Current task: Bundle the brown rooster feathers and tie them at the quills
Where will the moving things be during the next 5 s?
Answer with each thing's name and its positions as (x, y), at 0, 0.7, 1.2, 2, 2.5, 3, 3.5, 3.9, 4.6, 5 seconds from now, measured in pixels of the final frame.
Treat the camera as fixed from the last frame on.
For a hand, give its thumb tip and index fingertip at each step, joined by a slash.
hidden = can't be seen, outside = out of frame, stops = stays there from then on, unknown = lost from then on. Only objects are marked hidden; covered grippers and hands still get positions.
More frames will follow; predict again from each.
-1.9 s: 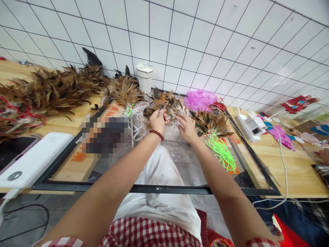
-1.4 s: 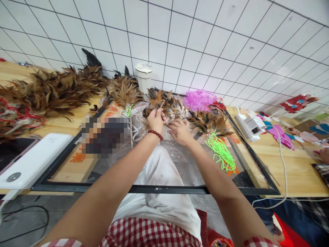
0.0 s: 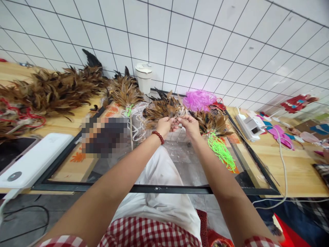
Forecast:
small bundle of brown rooster feathers: (172, 113) (170, 110) (170, 110) (174, 113) (167, 107) (172, 112) (164, 103) (157, 103) (161, 103) (173, 110)
left hand: (175, 119)/(176, 121) (173, 116)/(173, 119) (174, 115)/(173, 118) (177, 120)/(177, 123) (169, 114)/(171, 116) (175, 120)/(176, 122) (168, 111)/(170, 115) (162, 109)/(164, 112) (165, 109)/(167, 112) (177, 117)/(178, 120)
right hand: (178, 119)/(181, 118) (187, 115)/(189, 112) (181, 117)/(182, 117) (178, 120)/(179, 121) (180, 126)/(180, 127) (178, 120)/(179, 123) (178, 122)/(176, 122) (182, 126)/(178, 126) (182, 117)/(184, 120) (179, 118)/(179, 118)

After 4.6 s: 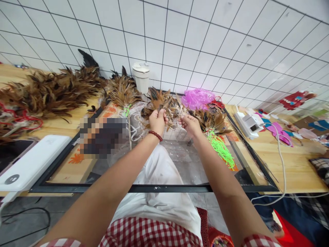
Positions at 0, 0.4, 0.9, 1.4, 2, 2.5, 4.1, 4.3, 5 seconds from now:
small bundle of brown rooster feathers: (159, 102) (171, 109) (160, 104) (161, 105) (165, 106) (172, 111) (166, 107) (165, 107) (175, 111)
left hand: (164, 108)/(165, 112) (175, 116)/(176, 119) (165, 110)/(166, 114) (167, 110)/(168, 115) (168, 113)/(169, 116) (176, 118)/(176, 120) (169, 114)/(170, 116) (168, 113)/(169, 116) (176, 119)/(176, 123)
right hand: (181, 116)/(182, 120) (177, 117)/(177, 117) (179, 117)/(178, 117) (178, 118)/(178, 120) (179, 117)/(179, 119) (177, 117)/(177, 118) (181, 120)/(181, 123) (182, 117)/(185, 121) (175, 121)/(178, 124)

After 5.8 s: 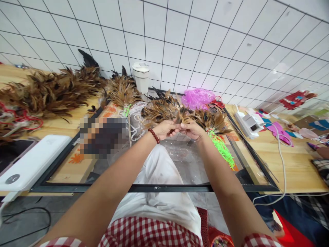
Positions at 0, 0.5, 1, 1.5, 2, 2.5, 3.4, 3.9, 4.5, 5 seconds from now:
small bundle of brown rooster feathers: (179, 117) (184, 116) (193, 113) (193, 116) (194, 116) (183, 124) (176, 124) (174, 126) (175, 128) (175, 131)
left hand: (184, 125)/(178, 128) (181, 124)/(181, 128) (176, 122)/(177, 123) (176, 122)/(176, 123) (177, 121)/(177, 122) (181, 120)/(179, 117) (176, 118)/(173, 118) (178, 117)/(178, 115) (181, 117)/(180, 122) (184, 123)/(180, 128)
right hand: (180, 125)/(178, 126) (179, 119)/(185, 124) (182, 119)/(184, 119) (183, 122)/(185, 122) (184, 119)/(187, 121) (177, 117)/(180, 120) (177, 117)/(179, 120) (174, 116)/(177, 119) (183, 116)/(181, 110) (181, 122)/(179, 121)

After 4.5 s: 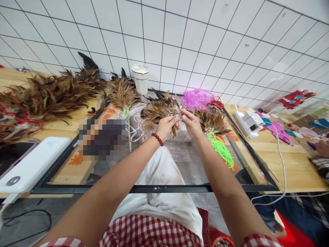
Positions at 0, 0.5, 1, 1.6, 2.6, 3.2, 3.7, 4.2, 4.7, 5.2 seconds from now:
small bundle of brown rooster feathers: (174, 128) (174, 131) (172, 132) (173, 129) (172, 130) (173, 131) (174, 131) (170, 130) (175, 134) (176, 136)
neon green string: hidden hidden hidden hidden hidden hidden hidden (212, 137) (189, 118) (187, 124)
left hand: (180, 117)/(179, 123) (183, 124)/(179, 128) (180, 115)/(177, 121) (180, 117)/(177, 121) (178, 118)/(174, 124) (181, 123)/(178, 127) (178, 120)/(177, 127) (177, 117)/(175, 124) (185, 122)/(182, 129) (187, 125)/(183, 133)
right hand: (182, 117)/(180, 111) (180, 123)/(178, 121) (179, 118)/(175, 112) (179, 117)/(179, 115) (176, 119)/(177, 118) (178, 121)/(177, 123) (179, 119)/(178, 122) (207, 141)/(207, 144) (190, 117)/(190, 121) (184, 124)/(184, 127)

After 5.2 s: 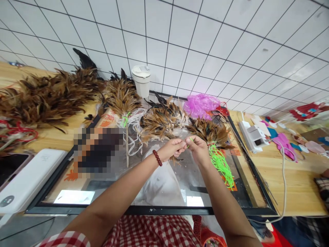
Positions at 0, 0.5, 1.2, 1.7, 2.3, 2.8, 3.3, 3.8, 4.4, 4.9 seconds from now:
small bundle of brown rooster feathers: (176, 152) (172, 147) (176, 151) (179, 152) (174, 142) (176, 146) (178, 146) (178, 144) (175, 144) (178, 144)
neon green string: (190, 140) (184, 141) (187, 141) (188, 148) (179, 138) (184, 142) (185, 142) (185, 141) (181, 143) (182, 143)
left hand: (189, 143)/(184, 148) (182, 138)/(179, 145) (187, 142)/(183, 149) (188, 154)/(185, 160) (184, 136)/(179, 144) (182, 138)/(183, 144) (185, 146)/(184, 152) (186, 142)/(185, 149) (180, 143)/(182, 144) (180, 141)/(183, 142)
right hand: (186, 140)/(186, 141) (191, 142)/(187, 142) (187, 144)/(184, 147) (187, 145)/(184, 146) (181, 144)/(181, 144) (187, 140)/(187, 144) (184, 144)/(185, 146) (186, 142)/(186, 144) (181, 145)/(180, 144) (185, 141)/(182, 140)

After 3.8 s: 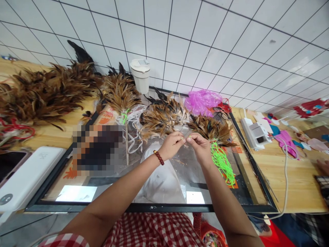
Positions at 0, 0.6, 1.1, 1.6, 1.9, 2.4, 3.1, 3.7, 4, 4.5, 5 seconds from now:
small bundle of brown rooster feathers: (178, 141) (176, 141) (179, 142) (180, 144) (179, 148) (184, 145) (223, 132) stops
neon green string: (186, 139) (182, 141) (183, 140) (184, 141) (178, 142) (185, 143) (219, 144) hidden hidden hidden hidden
a few loose brown feathers: hidden hidden hidden hidden hidden hidden hidden hidden (177, 127) (172, 126) (163, 123)
left hand: (187, 140)/(186, 146) (181, 141)/(182, 142) (181, 138)/(184, 140) (180, 138)/(182, 140) (173, 129)/(173, 132) (184, 139)/(184, 140) (181, 137)/(182, 140) (193, 157)/(186, 157) (186, 143)/(180, 149) (178, 131)/(178, 131) (172, 126)/(171, 127)
right hand: (187, 139)/(187, 141) (181, 143)/(181, 142) (186, 138)/(183, 138) (186, 139)/(187, 144) (182, 150)/(184, 155) (187, 136)/(182, 144) (222, 136)/(223, 138) (191, 132)/(189, 131) (184, 131)/(180, 130) (176, 129)/(180, 130) (180, 129)/(179, 129)

